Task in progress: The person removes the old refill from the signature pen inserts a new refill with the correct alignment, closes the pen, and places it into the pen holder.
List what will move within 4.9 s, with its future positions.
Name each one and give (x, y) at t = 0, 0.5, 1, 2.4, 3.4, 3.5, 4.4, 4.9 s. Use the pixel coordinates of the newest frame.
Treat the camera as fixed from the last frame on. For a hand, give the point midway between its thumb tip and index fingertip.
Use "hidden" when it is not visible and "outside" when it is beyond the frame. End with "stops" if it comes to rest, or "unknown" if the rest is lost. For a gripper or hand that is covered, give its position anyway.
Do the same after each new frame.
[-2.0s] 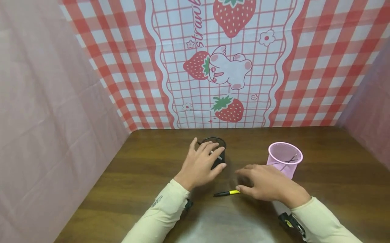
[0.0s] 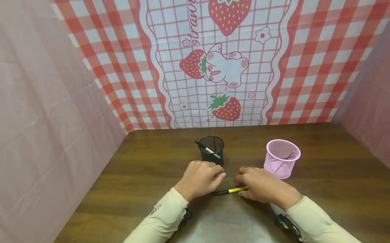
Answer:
yellow pen barrel: (236, 190) (235, 190) (235, 190) (232, 183) (230, 169) (231, 167) (231, 164) (230, 164)
black pen grip section: (222, 192) (221, 192) (222, 192) (221, 182) (217, 169) (217, 167) (215, 163) (214, 165)
left hand: (227, 172) (227, 175) (225, 174) (224, 172) (226, 168) (226, 168) stops
right hand: (241, 191) (242, 192) (244, 189) (242, 184) (240, 169) stops

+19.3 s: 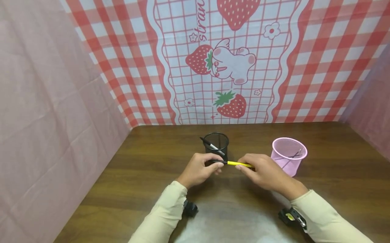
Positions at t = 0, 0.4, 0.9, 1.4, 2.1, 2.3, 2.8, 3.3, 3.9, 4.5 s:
right hand: (240, 167) (241, 166) (240, 167) (238, 167) (239, 167) (240, 167) (240, 167) (241, 166) (244, 166) (248, 166)

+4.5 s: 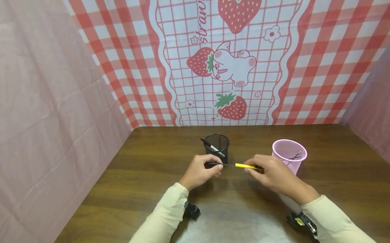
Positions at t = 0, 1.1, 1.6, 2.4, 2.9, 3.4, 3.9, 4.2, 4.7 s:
yellow pen barrel: (247, 166) (249, 167) (252, 168) (253, 176) (253, 180) (250, 184) stops
right hand: (248, 168) (251, 168) (253, 169) (254, 179) (255, 183) (254, 181) (246, 174) (244, 171) (241, 168)

